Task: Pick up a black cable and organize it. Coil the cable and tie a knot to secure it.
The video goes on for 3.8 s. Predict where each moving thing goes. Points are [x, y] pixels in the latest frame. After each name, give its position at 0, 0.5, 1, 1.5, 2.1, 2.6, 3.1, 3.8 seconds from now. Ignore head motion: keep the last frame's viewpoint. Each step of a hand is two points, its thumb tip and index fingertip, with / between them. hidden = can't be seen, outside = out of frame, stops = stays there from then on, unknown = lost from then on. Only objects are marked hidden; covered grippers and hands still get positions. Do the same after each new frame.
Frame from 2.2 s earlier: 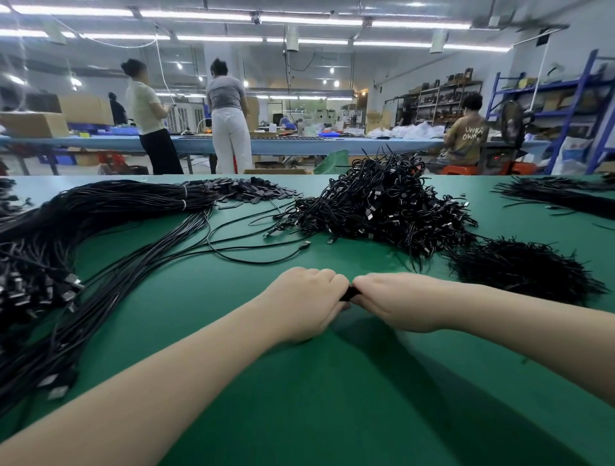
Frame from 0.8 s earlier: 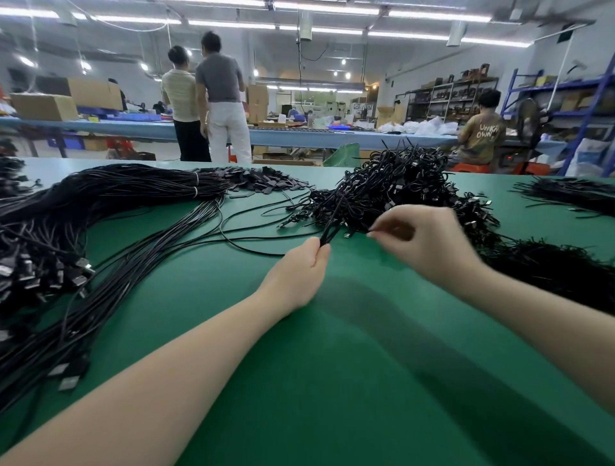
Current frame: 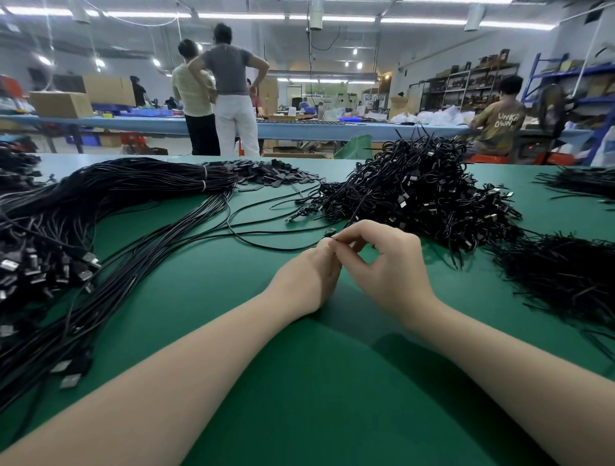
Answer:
black USB cable: [336, 240] [394, 283] [336, 231] [338, 232] [348, 252] [355, 237] [354, 248] [341, 253]
black twist tie: [386, 252] [393, 271] [345, 244] [346, 242] [352, 246] [356, 243] [360, 241] [347, 245]
left hand: [336, 253]/[332, 247] [375, 282]/[362, 282] [339, 232]/[343, 239] [341, 235]/[346, 240] [335, 227]/[335, 258] [336, 233]/[364, 238] [343, 250]/[363, 229] [341, 226]/[338, 264]
right hand: [335, 242]/[337, 243] [394, 264]/[405, 266] [345, 245]/[352, 250] [343, 247]/[344, 250] [357, 249]/[356, 249] [364, 244]/[360, 248] [371, 245]/[370, 244] [359, 243]/[358, 245]

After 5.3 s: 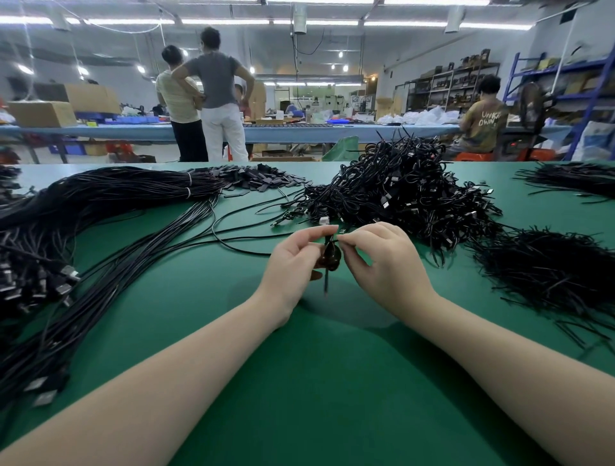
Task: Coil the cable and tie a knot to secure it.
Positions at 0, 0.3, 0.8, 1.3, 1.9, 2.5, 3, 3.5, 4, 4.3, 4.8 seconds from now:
black USB cable: [331, 254] [342, 239] [323, 257] [337, 254] [332, 243] [309, 259] [338, 170] hidden hidden hidden hidden
black twist tie: [335, 238] [334, 240] [332, 243] [335, 242] [327, 246] [319, 251] hidden hidden hidden hidden hidden
left hand: [319, 250]/[340, 231] [338, 248]/[340, 234] [319, 249]/[335, 235] [335, 251]/[332, 236] [340, 249]/[342, 249] [318, 250]/[316, 243] [306, 237]/[308, 237] [264, 230]/[275, 222] [104, 307]/[72, 306] [74, 292]/[65, 298] [325, 111]/[331, 126]
right hand: [347, 241]/[344, 238] [351, 242]/[351, 241] [346, 248]/[343, 246] [345, 244]/[342, 242] [346, 239]/[342, 239] [338, 246]/[332, 248] [359, 163]/[350, 166] [333, 266]/[341, 263] [339, 264]/[341, 264] [340, 264]/[341, 262] [338, 201]/[366, 153]

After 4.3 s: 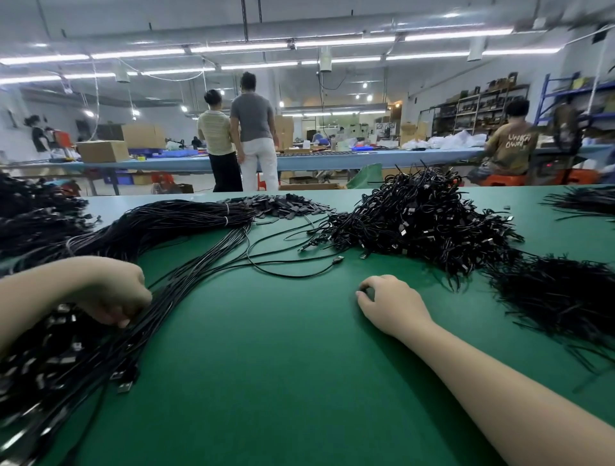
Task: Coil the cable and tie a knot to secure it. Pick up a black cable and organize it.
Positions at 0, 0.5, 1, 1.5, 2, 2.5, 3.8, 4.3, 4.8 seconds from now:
black USB cable: hidden [346, 190] [395, 205] [326, 262] [323, 243] [338, 211] [334, 219] [347, 234] [355, 231]
left hand: [140, 305]/[133, 310] [342, 162]/[346, 174] [312, 208]/[312, 206] [318, 161]/[319, 183] [303, 142]/[339, 158] [329, 164]/[349, 185] [335, 168]/[344, 183] [351, 187]/[359, 211] [360, 194]/[371, 214]
right hand: [358, 287]/[359, 286] [353, 234]/[377, 193] [401, 198]/[399, 205] [332, 274]/[339, 301] [321, 252]/[303, 270] [340, 215]/[326, 229] [353, 238]/[338, 241] [351, 234]/[342, 244] [337, 233]/[340, 248]

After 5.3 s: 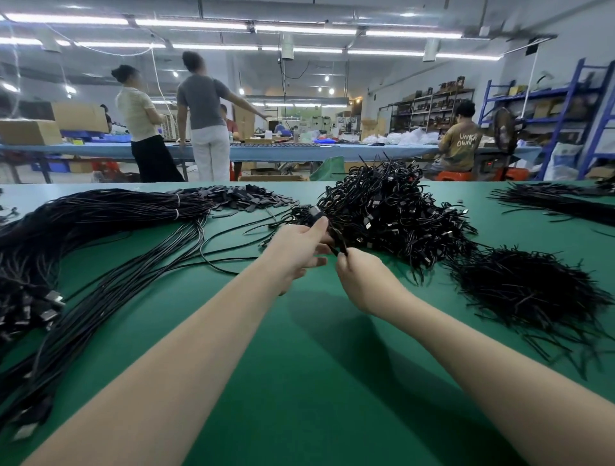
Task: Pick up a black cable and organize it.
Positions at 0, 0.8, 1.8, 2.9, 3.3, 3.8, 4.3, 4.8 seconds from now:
black USB cable: [336, 240] [340, 276] [312, 264] [317, 272] [346, 289] [305, 249] [305, 248] [314, 249]
black twist tie: hidden hidden hidden hidden [339, 282] [311, 261] stops
left hand: [327, 215]/[337, 237] [332, 279]/[323, 284] [306, 270]/[297, 292] [317, 277]/[302, 288] [337, 288]/[325, 285] [303, 251]/[305, 272] [300, 253]/[307, 258] [310, 257]/[314, 263]
right hand: [342, 255]/[349, 274] [366, 272]/[364, 232] [513, 277]/[521, 265] [333, 271]/[334, 274] [334, 280]/[329, 273] [310, 257]/[330, 255] [303, 263]/[303, 271] [318, 263]/[315, 271]

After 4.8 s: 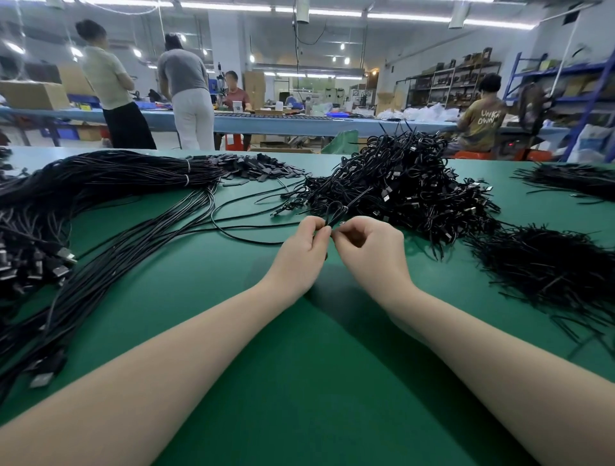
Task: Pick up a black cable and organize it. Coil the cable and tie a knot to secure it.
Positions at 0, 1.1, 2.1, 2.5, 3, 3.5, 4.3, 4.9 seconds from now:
black USB cable: [332, 217] [330, 217] [348, 228] [330, 236] [336, 243] [329, 245] [334, 247] [330, 244]
left hand: [327, 225]/[331, 232] [326, 223]/[325, 229] [335, 233]/[341, 231] [331, 227]/[323, 218] [333, 249]/[341, 219] [328, 228]/[316, 212] [332, 243]/[340, 220] [329, 228]/[320, 207]
right hand: [336, 232]/[333, 240] [333, 229]/[330, 244] [350, 233]/[350, 240] [341, 234]/[338, 240] [348, 235]/[341, 236] [352, 235]/[348, 240] [347, 234]/[344, 245] [350, 238]/[348, 242]

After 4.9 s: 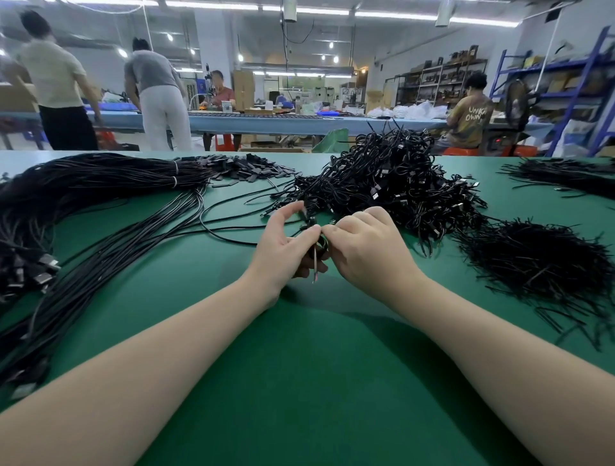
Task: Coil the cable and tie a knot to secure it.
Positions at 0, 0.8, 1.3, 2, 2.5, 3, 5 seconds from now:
black USB cable: [318, 242] [318, 224] [310, 240] [320, 239] [317, 238] [306, 235] hidden
left hand: [317, 226]/[307, 206] [325, 222]/[317, 245] [309, 210]/[312, 247] [315, 243]/[325, 221] [326, 228]/[318, 245] [303, 208]/[303, 251] [177, 27]/[182, 47]
right hand: [337, 236]/[336, 240] [336, 231]/[332, 236] [329, 233]/[325, 237] [333, 237]/[331, 242] [339, 237]/[337, 240] [324, 229]/[322, 244] [335, 252]/[332, 247]

